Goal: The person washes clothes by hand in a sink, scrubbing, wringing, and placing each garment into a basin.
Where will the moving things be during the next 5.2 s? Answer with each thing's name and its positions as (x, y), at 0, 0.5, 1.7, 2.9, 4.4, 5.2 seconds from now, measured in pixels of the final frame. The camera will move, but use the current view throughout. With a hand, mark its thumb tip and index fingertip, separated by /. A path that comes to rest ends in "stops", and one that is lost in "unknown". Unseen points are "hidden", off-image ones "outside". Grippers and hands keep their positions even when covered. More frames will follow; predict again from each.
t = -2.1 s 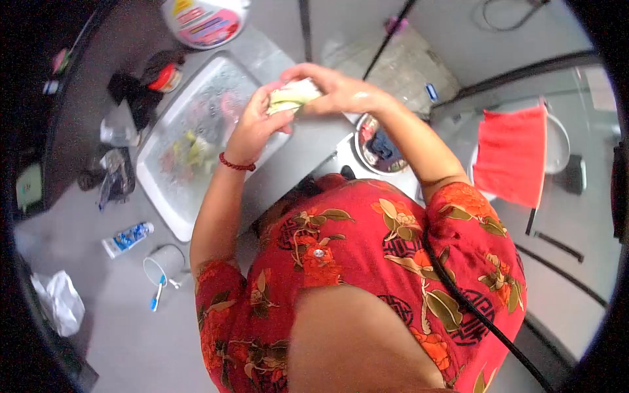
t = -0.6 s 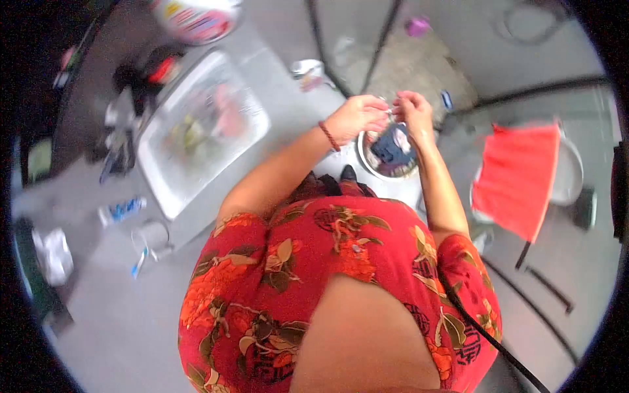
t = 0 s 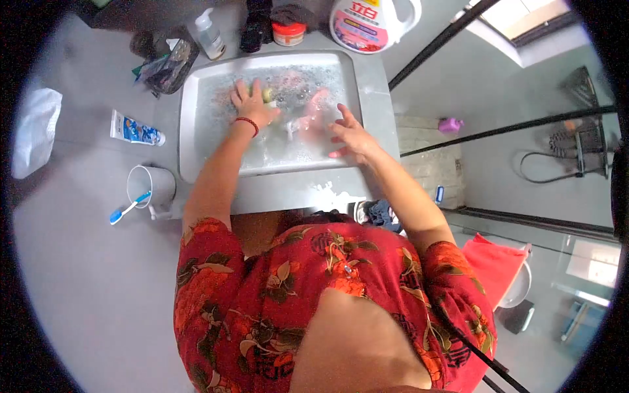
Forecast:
bunch of small pink, white and yellow garments: (300, 110) (309, 129) (340, 109) (317, 118) (303, 98) (310, 110)
left hand: (278, 111)/(260, 80) (288, 124)/(290, 119) (324, 100)/(320, 103) (310, 88)/(303, 88) (287, 88)/(290, 83) (309, 125)/(304, 91)
right hand: (329, 128)/(341, 107) (309, 115)/(305, 114) (334, 91)/(312, 95) (307, 91)/(294, 94) (301, 81)/(295, 83) (301, 81)/(291, 83)

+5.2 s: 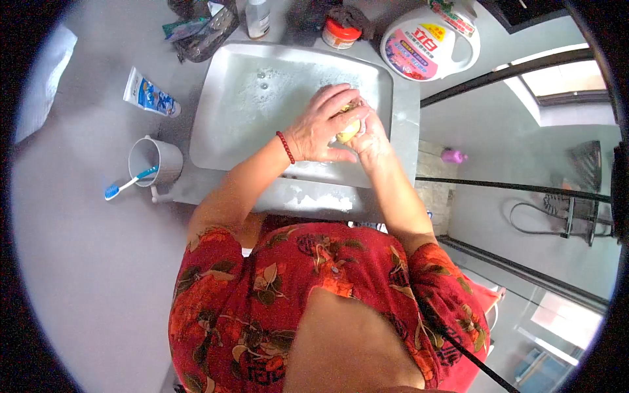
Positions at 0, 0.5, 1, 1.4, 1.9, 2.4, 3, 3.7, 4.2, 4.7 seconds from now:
bunch of small pink, white and yellow garments: (349, 124) (349, 100) (331, 137) (337, 117) (329, 100) (315, 148) (434, 197) (394, 276) (418, 244) hidden
left hand: (356, 145)/(363, 110) (342, 87)/(344, 84) (333, 113)/(345, 118) (324, 98)/(340, 108) (314, 84)/(327, 85) (333, 121)/(344, 128) (434, 189)/(430, 187) (407, 271)/(401, 271) (414, 250)/(404, 242) (429, 246)/(424, 248)
right hand: (352, 94)/(342, 93) (350, 82)/(348, 87) (324, 121)/(331, 119) (337, 102)/(342, 104) (333, 88)/(337, 92) (307, 144)/(311, 136) (434, 207)/(440, 188) (401, 270)/(403, 268) (423, 252)/(424, 252) (424, 228)/(422, 225)

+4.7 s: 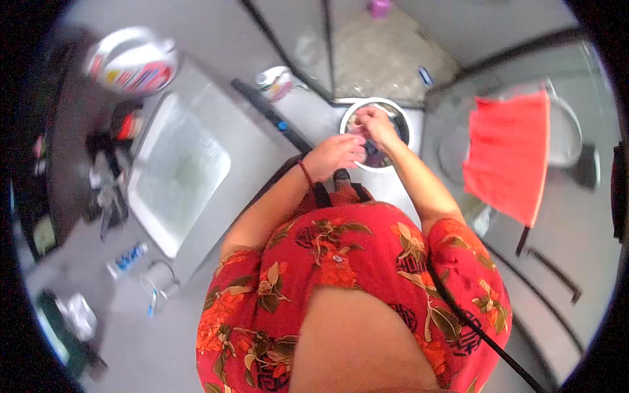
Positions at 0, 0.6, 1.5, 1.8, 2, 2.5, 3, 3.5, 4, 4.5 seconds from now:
dark gray cloth: (120, 114) (120, 114) (120, 114) (120, 114) (120, 114) (120, 114) (121, 116) (137, 130) (185, 155) (182, 151)
left hand: (357, 140)/(364, 143) (195, 148)/(200, 139) (195, 173)/(197, 171) (192, 190)/(195, 186) (194, 199)/(196, 198) (195, 200)/(194, 197) (185, 190)/(183, 184) (155, 177)/(165, 172) (180, 168)/(176, 167) (161, 151)/(165, 153)
right hand: (359, 116)/(356, 114) (196, 156)/(193, 153) (196, 167)/(199, 161) (202, 178)/(205, 172) (202, 176)/(205, 173) (173, 172)/(174, 172) (117, 126)/(110, 115) (146, 153)/(142, 146) (180, 155)/(178, 147) (164, 152)/(162, 161)

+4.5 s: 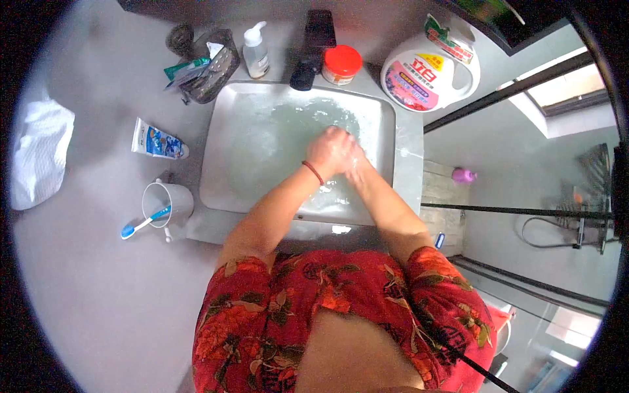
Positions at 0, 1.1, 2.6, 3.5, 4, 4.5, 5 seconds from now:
dark gray cloth: (344, 152) (320, 151) (336, 154) (336, 162) (342, 162) (336, 157) (371, 127)
left hand: (351, 140)/(343, 140) (314, 127)/(306, 134) (335, 157)/(332, 139) (348, 177)/(349, 166) (338, 188)/(336, 143) (309, 145)/(327, 142) (378, 156)/(386, 113)
right hand: (336, 133)/(323, 134) (328, 139)/(319, 142) (347, 144)/(342, 150) (338, 157)/(340, 152) (350, 146)/(350, 140) (353, 148)/(350, 148) (419, 106)/(395, 109)

